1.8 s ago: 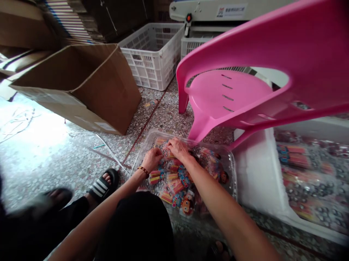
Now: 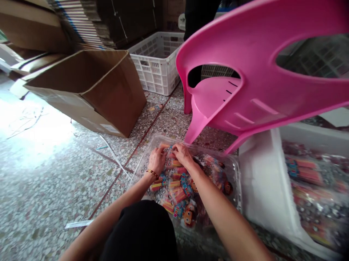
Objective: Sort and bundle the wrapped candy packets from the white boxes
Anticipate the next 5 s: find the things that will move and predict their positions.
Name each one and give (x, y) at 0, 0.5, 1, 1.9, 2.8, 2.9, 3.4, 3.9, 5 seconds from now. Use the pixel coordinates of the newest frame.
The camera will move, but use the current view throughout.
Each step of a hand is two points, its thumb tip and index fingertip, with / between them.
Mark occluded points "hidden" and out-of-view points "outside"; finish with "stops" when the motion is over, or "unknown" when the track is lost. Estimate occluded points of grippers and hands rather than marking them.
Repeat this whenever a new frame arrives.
left hand: (165, 154)/(166, 150) (157, 149)/(158, 145) (140, 171)/(141, 169) (149, 165)/(149, 167) (141, 172)/(142, 170) (143, 175)/(143, 173) (143, 168)/(145, 168) (146, 185)/(145, 183) (148, 176)/(147, 173)
right hand: (173, 151)/(172, 149) (175, 151)/(173, 148) (154, 164)/(152, 165) (155, 162)/(155, 163) (156, 163)/(154, 160) (157, 162)/(154, 160) (154, 163)/(152, 163) (155, 178)/(153, 179) (156, 175)/(156, 173)

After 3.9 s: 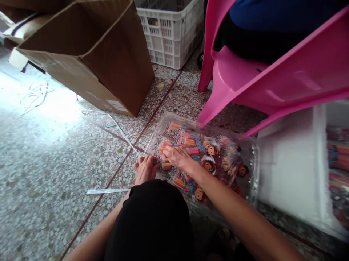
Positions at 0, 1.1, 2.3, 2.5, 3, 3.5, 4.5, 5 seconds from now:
clear packet of orange and pink candy sticks with cartoon print: (232, 159) (232, 159) (232, 159) (232, 159) (232, 159) (232, 159) (234, 166) (234, 168)
left hand: (157, 164)/(156, 162) (160, 155)/(158, 152) (142, 152)/(144, 152) (157, 166)/(157, 167) (182, 175)/(175, 173) (182, 167)/(178, 168) (197, 165)/(189, 166) (239, 175)/(229, 176)
right hand: (167, 157)/(164, 158) (168, 155)/(168, 153) (173, 149)/(171, 149) (185, 144)/(180, 144) (238, 189)/(233, 191) (219, 179)/(212, 178) (246, 186)/(239, 186) (238, 192)/(228, 179)

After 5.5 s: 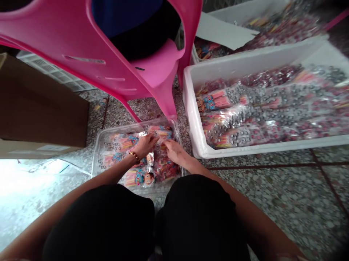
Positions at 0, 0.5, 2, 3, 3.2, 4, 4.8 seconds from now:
left hand: (159, 139)/(154, 144) (160, 145)/(155, 147) (152, 168)/(151, 170) (153, 171)/(153, 172) (153, 171)/(153, 172) (159, 166)/(159, 171) (157, 162)/(157, 166)
right hand: (168, 148)/(161, 146) (169, 147)/(162, 143) (159, 166)/(157, 168) (160, 168)/(157, 167) unknown

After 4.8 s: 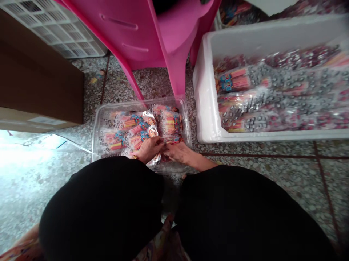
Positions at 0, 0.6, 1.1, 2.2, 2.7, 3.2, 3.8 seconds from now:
left hand: (162, 143)/(162, 147) (161, 142)/(159, 142) (165, 155)/(163, 155) (161, 149)/(162, 147) (162, 146)/(165, 144) unknown
right hand: (168, 155)/(163, 153) (167, 156)/(165, 153) (166, 151)/(169, 149) (172, 139)/(171, 142) (168, 139)/(164, 140) (167, 140)/(166, 142) (170, 139)/(166, 140)

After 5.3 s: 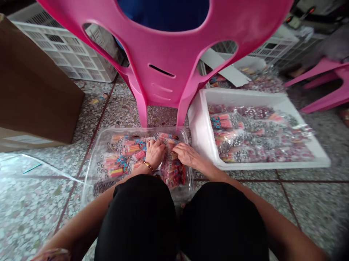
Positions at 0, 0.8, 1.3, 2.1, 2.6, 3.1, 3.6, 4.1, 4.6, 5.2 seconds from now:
right hand: (179, 152)/(172, 152) (178, 154)/(173, 155) (178, 149)/(173, 150) (172, 140)/(171, 143) (175, 139)/(171, 141) (173, 139)/(169, 141) (175, 138)/(171, 140) (172, 140)/(169, 143) (175, 141)/(171, 144) (176, 141)/(172, 144)

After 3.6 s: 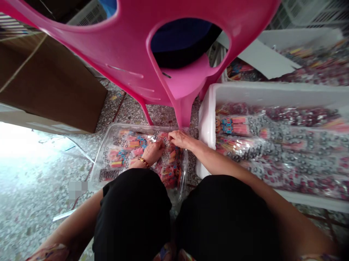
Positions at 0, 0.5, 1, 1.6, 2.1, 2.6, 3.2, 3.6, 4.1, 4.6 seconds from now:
left hand: (162, 149)/(163, 150) (162, 149)/(163, 149) (167, 148)/(165, 151) (166, 145)/(166, 148) (166, 144)/(165, 146) (159, 156)/(161, 156) (160, 154)/(162, 151) (161, 150)/(163, 149) (160, 147)/(162, 146) (164, 152)/(165, 153)
right hand: (173, 139)/(169, 140) (169, 141)/(167, 144) (173, 143)/(169, 145) (174, 143)/(170, 144) (171, 141)/(166, 141) (169, 144)/(163, 145) (173, 140)/(169, 143) (173, 138)/(167, 138) (176, 146)/(172, 148) (172, 146)/(171, 148)

